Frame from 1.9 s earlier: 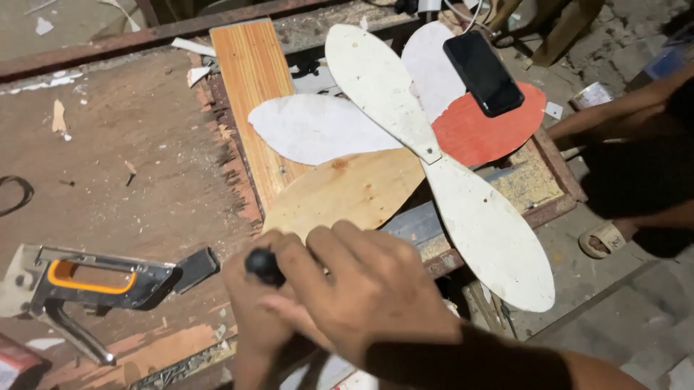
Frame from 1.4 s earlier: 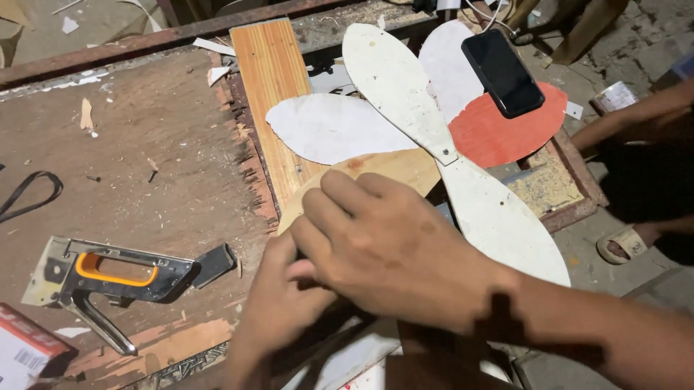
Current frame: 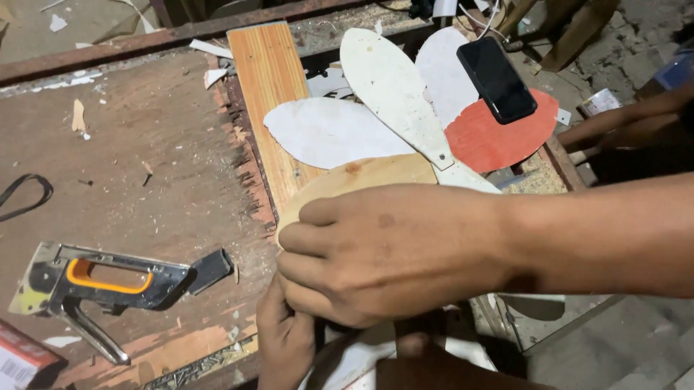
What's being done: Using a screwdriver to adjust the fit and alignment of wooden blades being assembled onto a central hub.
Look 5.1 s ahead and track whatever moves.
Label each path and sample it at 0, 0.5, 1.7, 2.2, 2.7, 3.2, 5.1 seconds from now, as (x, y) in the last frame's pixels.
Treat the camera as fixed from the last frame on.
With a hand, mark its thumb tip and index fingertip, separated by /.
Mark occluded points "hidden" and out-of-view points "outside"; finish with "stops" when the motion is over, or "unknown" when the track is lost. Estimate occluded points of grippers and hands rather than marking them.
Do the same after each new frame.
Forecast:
left hand: (301, 290)/(296, 258) (313, 289)/(306, 291) (310, 288)/(313, 281) (306, 286)/(290, 260) (312, 280)/(303, 265) (293, 283)/(310, 280) unknown
right hand: (313, 288)/(321, 279) (309, 282)/(332, 270) (295, 278)/(335, 266) (300, 264)/(315, 271) (310, 253)/(342, 258) (301, 280)/(317, 277) (301, 292)/(273, 239)

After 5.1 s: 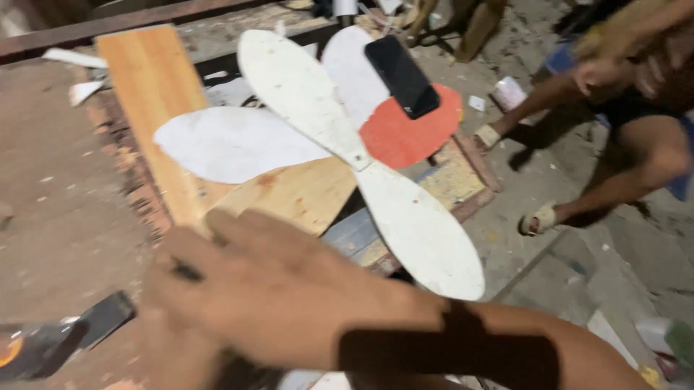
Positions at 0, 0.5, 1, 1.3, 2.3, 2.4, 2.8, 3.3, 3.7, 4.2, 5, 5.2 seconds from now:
black-handled screwdriver: (186, 271) (209, 282) (227, 291) (212, 288) (224, 301) (225, 303) (182, 297) (117, 288) (179, 298) (150, 321) (184, 327) (185, 322)
long orange wood-grain plank: (165, 141) (165, 141) (165, 141) (165, 141) (165, 141) (165, 141) (165, 141) (165, 141) (165, 141) (177, 168) (183, 161) (182, 163)
right hand: (194, 352)/(157, 294) (158, 320)/(190, 297) (160, 300)/(238, 283) (150, 323)/(252, 284) (175, 320)/(216, 300) (180, 303)/(226, 294) (128, 364)/(232, 327) (231, 312)/(277, 282) (281, 301)/(309, 272) (277, 297)/(295, 276) (289, 281)/(305, 255) (286, 285)/(303, 258)

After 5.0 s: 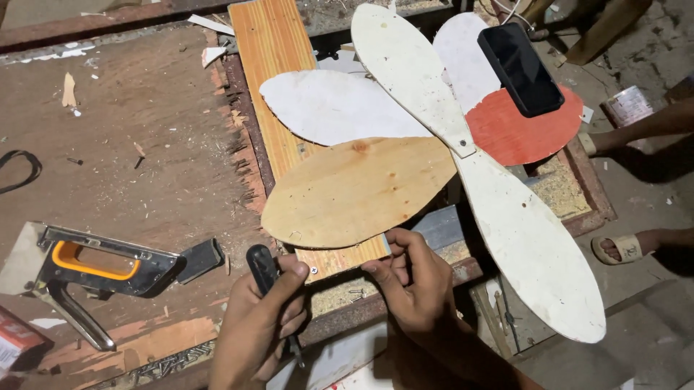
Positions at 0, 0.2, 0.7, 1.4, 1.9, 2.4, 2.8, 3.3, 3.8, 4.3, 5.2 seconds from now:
black-handled screwdriver: (268, 282) (268, 278) (278, 295) (292, 280) (278, 284) (276, 280) (282, 287) (282, 267) (297, 256) (272, 244) (250, 211)
long orange wood-grain plank: (293, 128) (291, 129) (287, 145) (285, 133) (283, 128) (286, 134) (284, 134) (284, 128) (293, 130) (293, 129) (290, 122)
left hand: (305, 269)/(304, 270) (309, 271)/(302, 282) (310, 287)/(311, 315) (311, 273)/(303, 284) (302, 271)/(303, 287) (302, 270)/(305, 280) (301, 274)/(301, 292) (299, 257)/(301, 272) (312, 264)/(307, 271) (298, 258)/(292, 253) (231, 211)/(281, 218)
right hand: (368, 264)/(386, 242) (364, 266)/(383, 244) (370, 268)/(376, 268) (363, 264)/(371, 244) (361, 258)/(372, 254) (367, 251)/(372, 250) (370, 248)/(374, 249) (366, 245)/(368, 229) (374, 240)/(373, 235) (371, 243)/(374, 223) (371, 235)/(372, 234)

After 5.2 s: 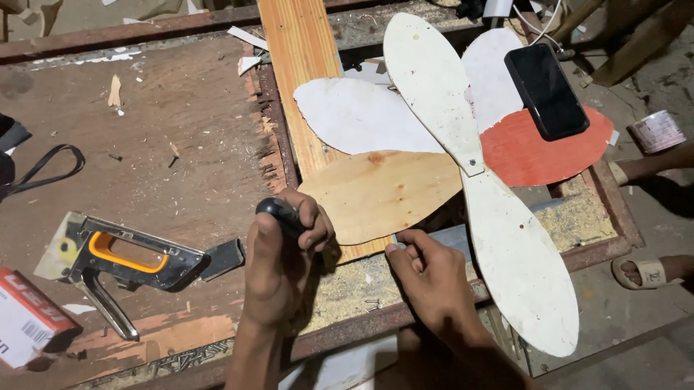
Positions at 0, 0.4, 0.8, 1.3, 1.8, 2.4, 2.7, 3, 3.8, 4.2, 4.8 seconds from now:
black-handled screwdriver: (282, 216) (303, 223) (314, 229) (323, 228) (320, 237) (309, 237) (305, 239) (343, 262) (368, 242) (363, 243) (357, 244)
long orange wood-grain plank: (320, 132) (318, 130) (319, 130) (319, 130) (319, 130) (318, 131) (318, 130) (318, 130) (322, 118) stops
left hand: (266, 215)/(308, 225) (277, 221)/(334, 230) (302, 234)/(339, 236) (323, 235)/(346, 230) (330, 247)/(334, 232) (344, 246)/(309, 233) (334, 246)/(302, 234) (383, 267)/(332, 251) (342, 216)/(381, 251) (353, 206)/(370, 263) (333, 213)/(361, 259)
right hand: (391, 247)/(391, 245) (390, 248)/(390, 246) (390, 248)/(390, 247) (391, 249)/(391, 243) (391, 250)/(391, 242) (390, 250)/(392, 244) (391, 251)/(392, 243) (393, 254)/(393, 243) (409, 275)/(401, 243) (392, 269)/(375, 237) (331, 240)/(374, 242)

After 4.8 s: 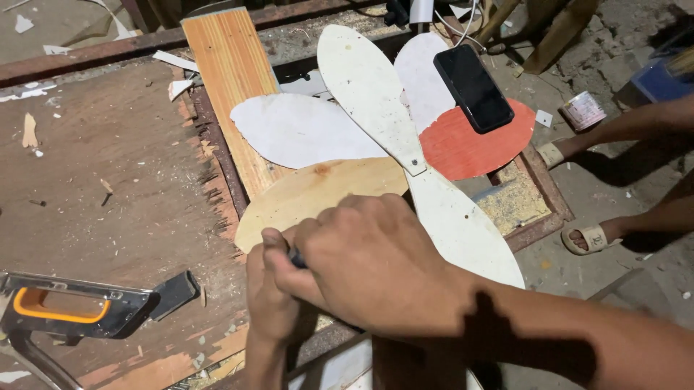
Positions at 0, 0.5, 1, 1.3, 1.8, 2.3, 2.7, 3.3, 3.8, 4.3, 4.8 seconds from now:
black-handled screwdriver: (298, 258) (305, 249) (277, 235) hidden hidden hidden (310, 266) (321, 251) hidden hidden hidden
left hand: (272, 231)/(307, 271) (317, 301)/(291, 281) (310, 318)/(297, 299) (305, 318)/(297, 299) (310, 296)/(308, 275) (322, 279)/(328, 249) (308, 284)/(309, 258) (308, 251)/(293, 267) (277, 261)/(300, 259) (273, 274)/(292, 267) (279, 281)/(303, 276)
right hand: (267, 260)/(315, 254) (312, 256)/(286, 246) (262, 224)/(304, 243) (258, 216)/(321, 253) (252, 257)/(306, 229) (291, 270)/(305, 269) (288, 256)/(336, 257) (289, 257)/(339, 256) (304, 265)/(287, 259) (293, 268)/(324, 275) (314, 268)/(324, 268)

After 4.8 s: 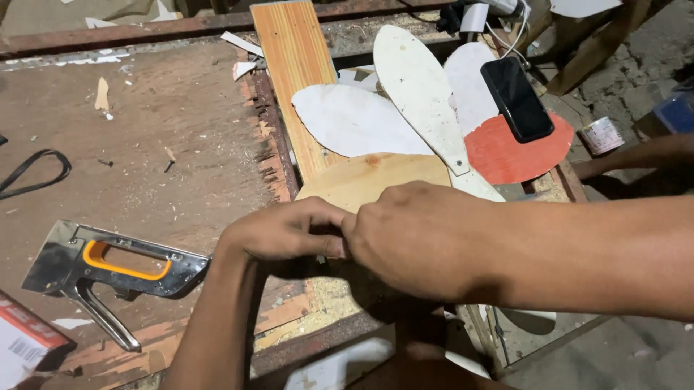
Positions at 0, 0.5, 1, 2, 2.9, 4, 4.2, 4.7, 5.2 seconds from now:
left hand: (347, 254)/(363, 254) (339, 248)/(340, 257) (336, 254)/(346, 246) (328, 246)/(329, 238) (323, 259)/(323, 252) (343, 252)/(357, 243) (335, 243)/(347, 248) (367, 256)/(366, 244) (360, 252)/(354, 261)
right hand: (380, 246)/(385, 248) (350, 251)/(359, 240) (345, 257)/(353, 257) (352, 253)/(363, 257) (375, 256)/(353, 256) (343, 243)/(360, 242) (361, 221)/(340, 215) (377, 244)/(396, 248) (390, 310)/(367, 249)

